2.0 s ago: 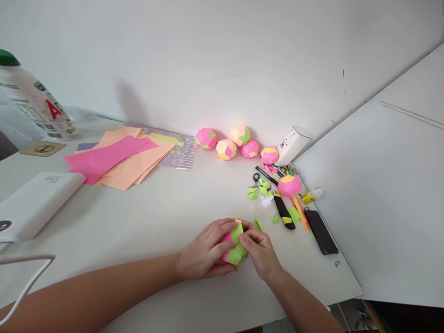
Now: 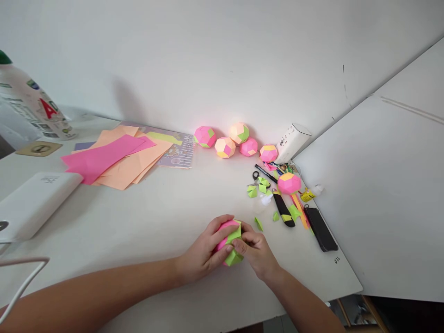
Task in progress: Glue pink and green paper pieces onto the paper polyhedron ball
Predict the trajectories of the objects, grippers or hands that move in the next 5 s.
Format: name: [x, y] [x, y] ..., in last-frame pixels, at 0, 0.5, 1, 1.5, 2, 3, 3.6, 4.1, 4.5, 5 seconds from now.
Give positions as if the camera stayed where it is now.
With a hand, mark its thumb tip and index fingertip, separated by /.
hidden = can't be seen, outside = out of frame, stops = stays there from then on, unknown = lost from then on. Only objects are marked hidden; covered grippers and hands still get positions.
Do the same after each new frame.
pink and green open paper polyhedron ball: [231, 242] [231, 243] [231, 242] [232, 231] [232, 231] [230, 243] [236, 241] [232, 233] [228, 229] [238, 239]
left hand: [229, 245]/[240, 226] [229, 243]/[240, 223] [234, 272]/[236, 220] [228, 237]/[228, 209] [220, 220]/[228, 205] [221, 251]/[236, 226] [226, 254]/[237, 257] [216, 232]/[232, 232] [221, 222]/[217, 237] [232, 246]/[226, 259]
right hand: [232, 239]/[235, 254] [233, 238]/[238, 255] [233, 243]/[235, 248] [245, 231]/[239, 238] [241, 238]/[235, 246] [237, 245]/[226, 245] [247, 239]/[240, 236] [249, 224]/[248, 211] [230, 245]/[236, 215] [241, 247]/[236, 232]

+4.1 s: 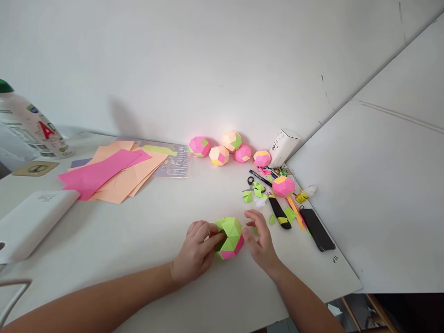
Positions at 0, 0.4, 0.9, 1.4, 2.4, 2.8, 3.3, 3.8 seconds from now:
pink and green open paper polyhedron ball: [228, 238] [224, 234] [234, 243] [238, 251] [239, 254] [239, 254] [235, 248] [233, 239]
left hand: [213, 239]/[228, 237] [216, 227]/[214, 244] [228, 251]/[224, 265] [232, 260]/[234, 267] [235, 268]/[238, 276] [235, 268]/[235, 277] [228, 265]/[233, 273] [223, 249]/[229, 255]
right hand: [244, 228]/[243, 215] [227, 251]/[231, 221] [238, 252]/[231, 237] [238, 257]/[233, 246] [238, 268]/[236, 266] [236, 269]/[236, 265] [237, 259]/[233, 240] [242, 237]/[237, 220]

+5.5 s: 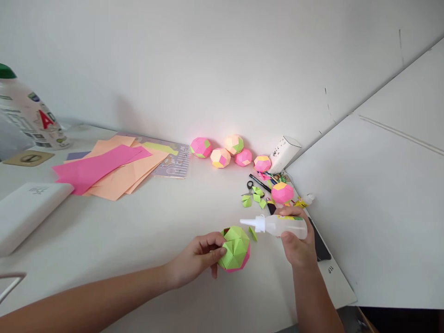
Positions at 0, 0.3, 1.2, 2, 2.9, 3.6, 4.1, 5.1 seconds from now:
pink and green open paper polyhedron ball: [234, 249] [234, 252] [233, 254] [233, 256] [233, 256] [233, 256] [235, 257] [236, 260]
translucent white glue bottle: [281, 226] [267, 229] [258, 231] [258, 232] [259, 235] stops
right hand: [279, 229]/[279, 216] [266, 224]/[270, 219] [257, 222]/[261, 218] [257, 224]/[263, 217] [256, 227]/[264, 221] [255, 227]/[262, 220] [254, 228]/[259, 219] [255, 228]/[259, 222]

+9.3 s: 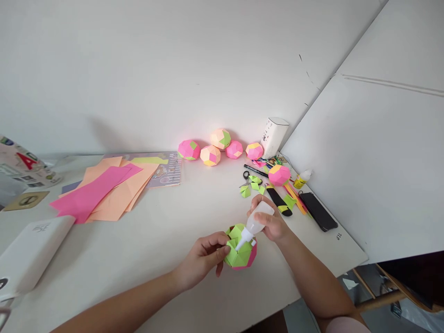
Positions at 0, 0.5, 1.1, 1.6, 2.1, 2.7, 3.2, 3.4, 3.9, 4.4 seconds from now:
translucent white glue bottle: [257, 221] [255, 194] [250, 200] stops
right hand: [254, 213]/[255, 209] [248, 204]/[252, 192] [247, 214]/[246, 194] [242, 223]/[236, 221] [241, 241]/[226, 235] [240, 243]/[229, 236] [240, 243]/[230, 238] stops

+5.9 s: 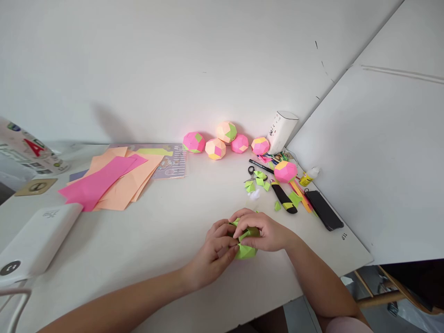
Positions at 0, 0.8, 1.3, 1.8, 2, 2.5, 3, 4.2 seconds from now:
pink and green open paper polyhedron ball: [245, 240] [242, 245] [240, 249] [239, 250] [236, 250] [237, 249] [228, 214] [227, 213]
left hand: [236, 245]/[241, 256] [239, 247]/[232, 258] [233, 237]/[234, 256] [229, 234]/[235, 250] [217, 224]/[230, 231] [227, 283]/[232, 210] [229, 234]/[217, 195] [228, 229]/[216, 196]
right hand: [242, 241]/[236, 241] [239, 230]/[234, 228] [238, 222]/[235, 220] [237, 217]/[232, 224] [238, 214]/[232, 223] [251, 264]/[234, 211] [231, 232]/[236, 192] [233, 228]/[232, 195]

